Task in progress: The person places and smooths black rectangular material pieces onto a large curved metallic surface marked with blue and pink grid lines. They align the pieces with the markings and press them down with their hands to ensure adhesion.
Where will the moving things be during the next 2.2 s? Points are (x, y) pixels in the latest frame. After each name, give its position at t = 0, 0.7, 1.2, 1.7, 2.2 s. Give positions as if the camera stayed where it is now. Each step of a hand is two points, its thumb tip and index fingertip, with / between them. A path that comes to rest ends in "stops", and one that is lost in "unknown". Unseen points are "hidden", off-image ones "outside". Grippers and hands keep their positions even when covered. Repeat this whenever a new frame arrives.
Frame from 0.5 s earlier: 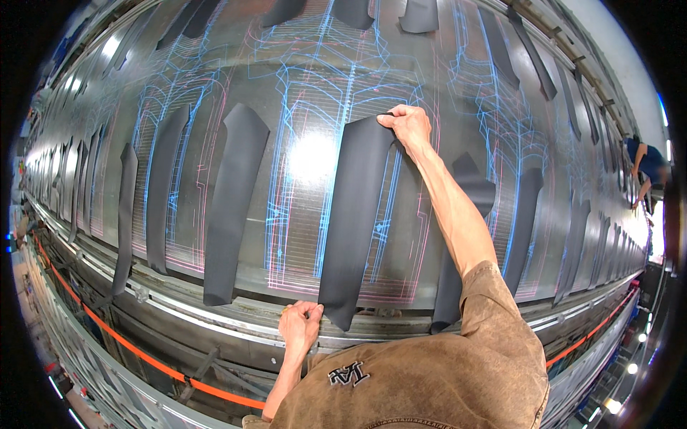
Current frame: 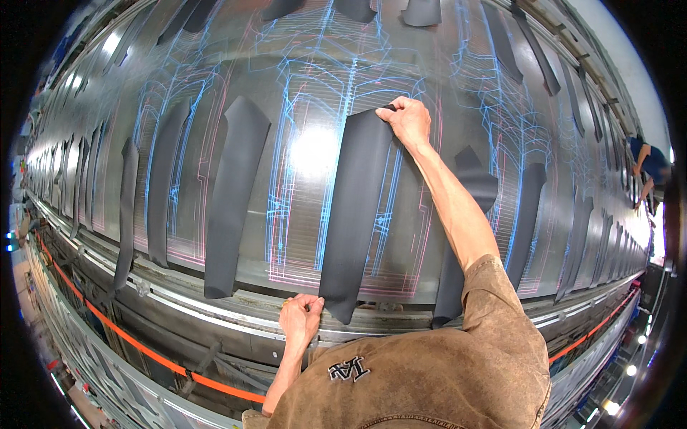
left hand: (321, 300)/(318, 302) (321, 299)/(318, 300) (322, 295)/(318, 297) (321, 292)/(316, 292) (300, 305)/(300, 300)
right hand: (380, 113)/(392, 111) (348, 154)/(343, 122) (353, 298)/(331, 267) (354, 323)/(336, 296) (354, 320)/(359, 309)

